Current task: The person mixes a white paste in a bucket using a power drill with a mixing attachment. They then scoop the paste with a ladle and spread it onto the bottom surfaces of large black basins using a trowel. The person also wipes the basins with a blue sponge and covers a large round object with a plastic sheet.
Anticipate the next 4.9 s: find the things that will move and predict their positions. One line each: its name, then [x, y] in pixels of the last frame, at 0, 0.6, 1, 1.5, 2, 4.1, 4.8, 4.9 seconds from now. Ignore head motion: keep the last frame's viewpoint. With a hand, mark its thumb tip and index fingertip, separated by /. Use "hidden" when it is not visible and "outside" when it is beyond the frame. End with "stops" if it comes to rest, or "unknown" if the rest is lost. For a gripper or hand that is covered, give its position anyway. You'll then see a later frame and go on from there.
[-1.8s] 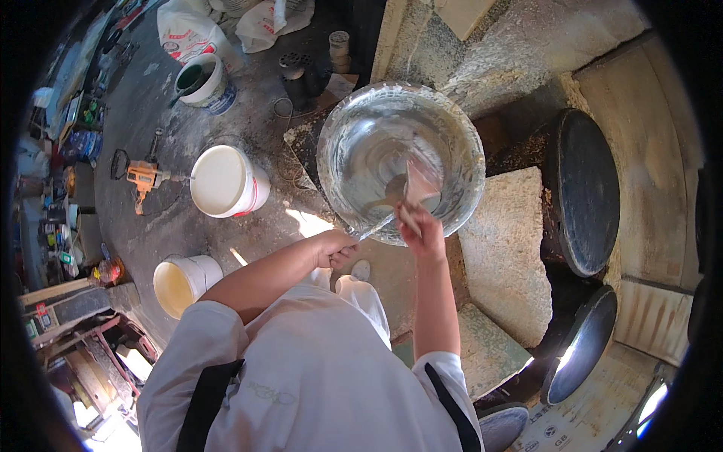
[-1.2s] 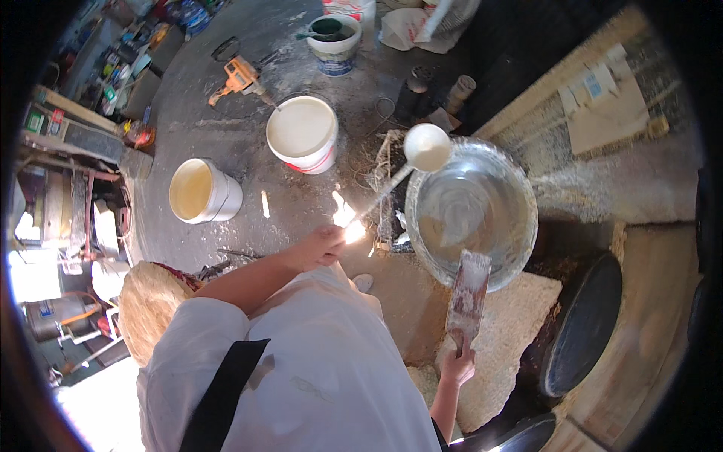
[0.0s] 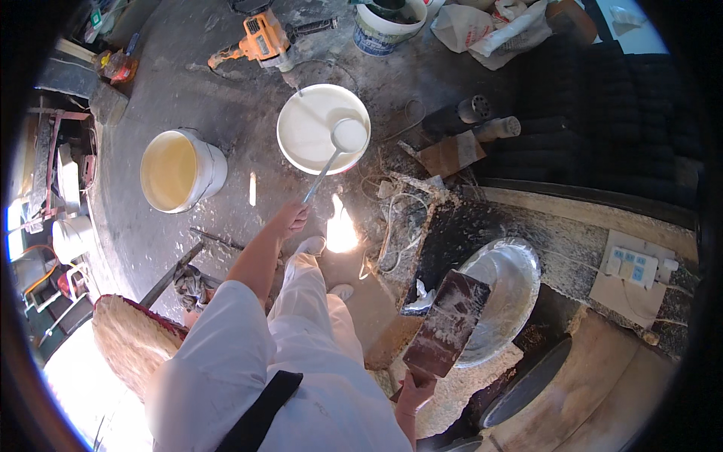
long-handled metal ladle: [331, 162] [305, 151] [311, 165] [313, 157] [282, 140] [539, 421] [486, 295] [493, 298]
flat rectangular trowel: [447, 324] [424, 283] [423, 291] [419, 301] [363, 224] [482, 409] [489, 407] [496, 393]
left hand: [306, 204]/[302, 213] [265, 206]/[260, 216] [286, 208]/[284, 215] [283, 208]/[279, 217] [220, 210]/[216, 224] [521, 419]/[518, 424] [488, 280]/[484, 274] [512, 280]/[512, 266]
right hand: [408, 372]/[420, 372] [394, 339]/[407, 333] [392, 345]/[406, 340] [388, 353]/[400, 349] [367, 282]/[380, 278] [458, 415]/[462, 418] [471, 412]/[468, 413] [473, 407]/[476, 409]

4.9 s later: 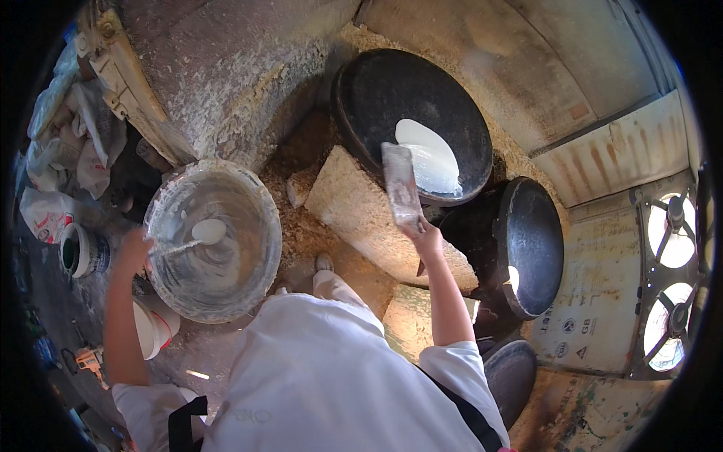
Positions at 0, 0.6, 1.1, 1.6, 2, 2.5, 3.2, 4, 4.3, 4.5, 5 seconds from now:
long-handled metal ladle: [190, 244] [194, 214] stops
flat rectangular trowel: [401, 185] [397, 177] [443, 174] [468, 186] [395, 154] [481, 171] [464, 155] [421, 127] [483, 154] [431, 116] [451, 124]
left hand: [151, 243]/[149, 236] [179, 179]/[175, 166] [176, 178]/[170, 168] [179, 176]/[173, 166] [184, 171]/[177, 161] [172, 181]/[165, 171] [172, 186]/[166, 176] [173, 185]/[167, 178] [170, 192]/[163, 186] [176, 187]/[169, 181] [175, 189]/[167, 182]
right hand: [409, 229]/[423, 216] [406, 218]/[421, 205] [440, 208]/[440, 209] [456, 211]/[466, 208] [404, 191]/[415, 178] [469, 197]/[469, 213] [454, 185]/[462, 187] [429, 163]/[434, 157] [476, 171]/[475, 190] [435, 145]/[436, 160] [448, 153]/[456, 154]

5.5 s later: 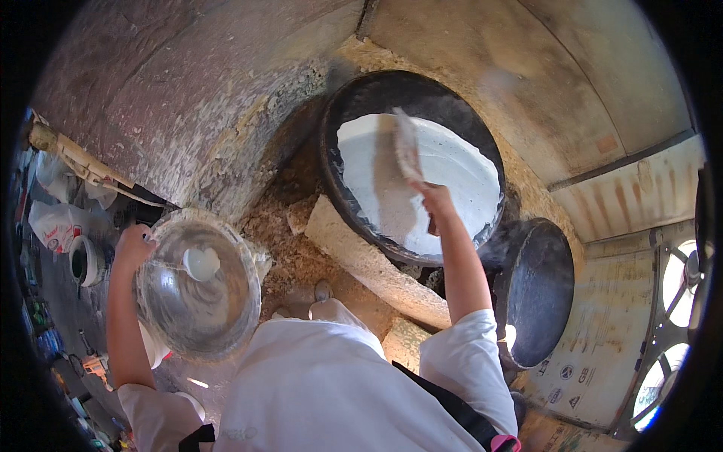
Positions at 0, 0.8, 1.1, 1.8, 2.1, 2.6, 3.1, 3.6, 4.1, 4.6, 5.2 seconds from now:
flat rectangular trowel: [407, 148] [470, 154] [369, 149] [435, 126] [375, 134] [478, 142] [405, 116] [445, 109] [441, 113] [400, 98] [478, 134]
left hand: [153, 243]/[146, 236] [148, 255]/[142, 250] [153, 248]/[147, 241] [148, 253]/[142, 249] [152, 250]/[145, 245] [150, 255]/[142, 248] [154, 250]/[146, 245] [152, 257]/[145, 254] [151, 257]/[144, 255] [156, 254]/[147, 250] [149, 260]/[139, 255]
right hand: [416, 182]/[418, 189] [465, 178]/[466, 196] [385, 182]/[395, 171] [439, 156]/[438, 173] [389, 169]/[398, 163] [470, 161]/[469, 176] [410, 153]/[416, 149] [449, 133]/[450, 148] [439, 140]/[447, 142] [417, 124]/[423, 133] [479, 157]/[489, 165]

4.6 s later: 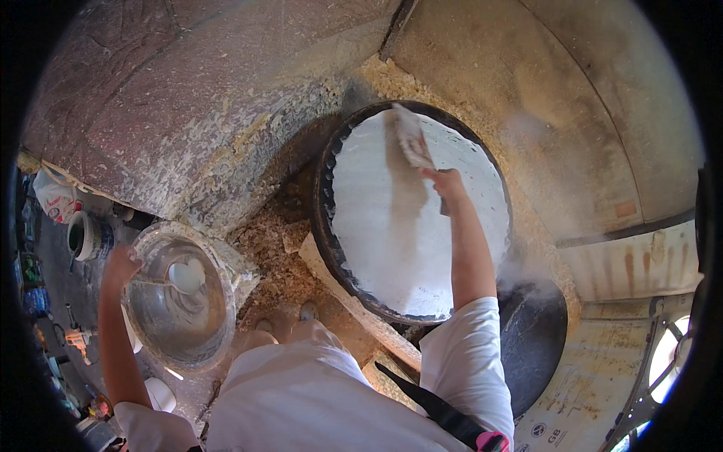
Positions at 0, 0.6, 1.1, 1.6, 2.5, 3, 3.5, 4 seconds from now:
long-handled metal ladle: [165, 285] [166, 286] [165, 292] [160, 296] [167, 326] [143, 333] [127, 356] [115, 343]
flat rectangular trowel: [412, 138] [493, 185] [458, 138] [237, 258] [234, 339] [265, 367] [252, 353] [203, 345]
left hand: [139, 266]/[132, 259] [134, 268]/[125, 261] [133, 288]/[127, 282] [136, 298]/[130, 295] [174, 364]/[177, 373] [161, 395]/[162, 395] [145, 394]/[151, 402] [138, 376]/[140, 376]
right hand: [425, 170]/[431, 180] [489, 211]/[498, 220] [467, 164]/[474, 160] [287, 266]/[276, 243] [264, 382]/[276, 363] [301, 405]/[301, 385] [272, 395]/[284, 389] [227, 397]/[232, 393]

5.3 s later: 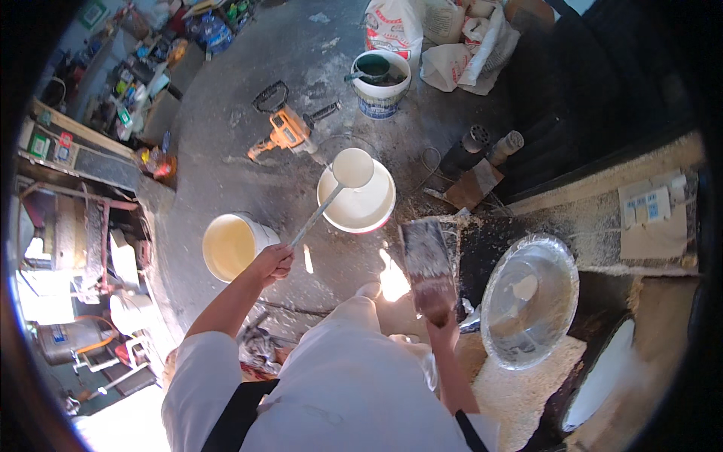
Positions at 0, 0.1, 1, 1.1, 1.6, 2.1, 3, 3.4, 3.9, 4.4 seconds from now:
long-handled metal ladle: [333, 194] [331, 190] [542, 416] outside outside outside [540, 319] hidden hidden hidden
flat rectangular trowel: [428, 267] [409, 250] [502, 400] [489, 435] outside outside outside outside outside outside
left hand: [291, 248]/[290, 257] [279, 245]/[279, 256] [506, 400]/[498, 404] [509, 432]/[501, 434] outside outside [491, 342]/[484, 340] [482, 336]/[475, 329] [504, 396]/[499, 390] [496, 402]/[492, 399]
right hand: [428, 320]/[442, 311] [418, 303]/[434, 290] [473, 403]/[475, 409] [460, 431]/[461, 436] outside outside outside outside outside outside

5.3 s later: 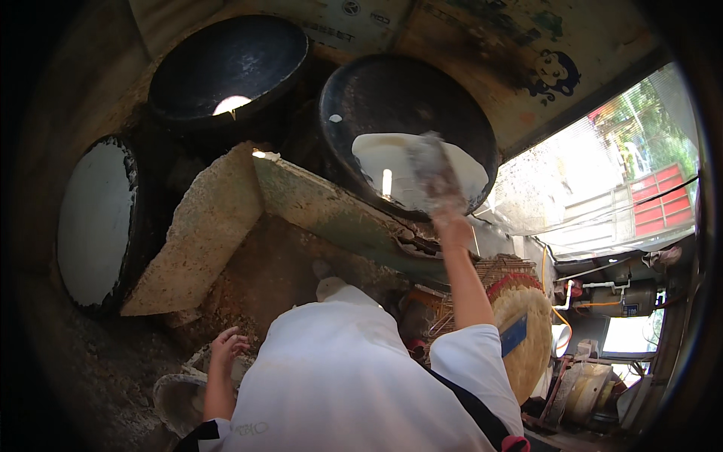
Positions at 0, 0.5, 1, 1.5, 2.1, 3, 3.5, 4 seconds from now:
flat rectangular trowel: [436, 175] [397, 167] [480, 186] [376, 163] [466, 151] [483, 156] [374, 140] [471, 139]
right hand: [437, 217]/[446, 209] [405, 211]/[414, 195] [469, 207]/[476, 215] [395, 203]/[403, 181] [460, 180]/[459, 196] [473, 175]/[471, 191] [399, 178]/[403, 165] [466, 159]/[466, 175]

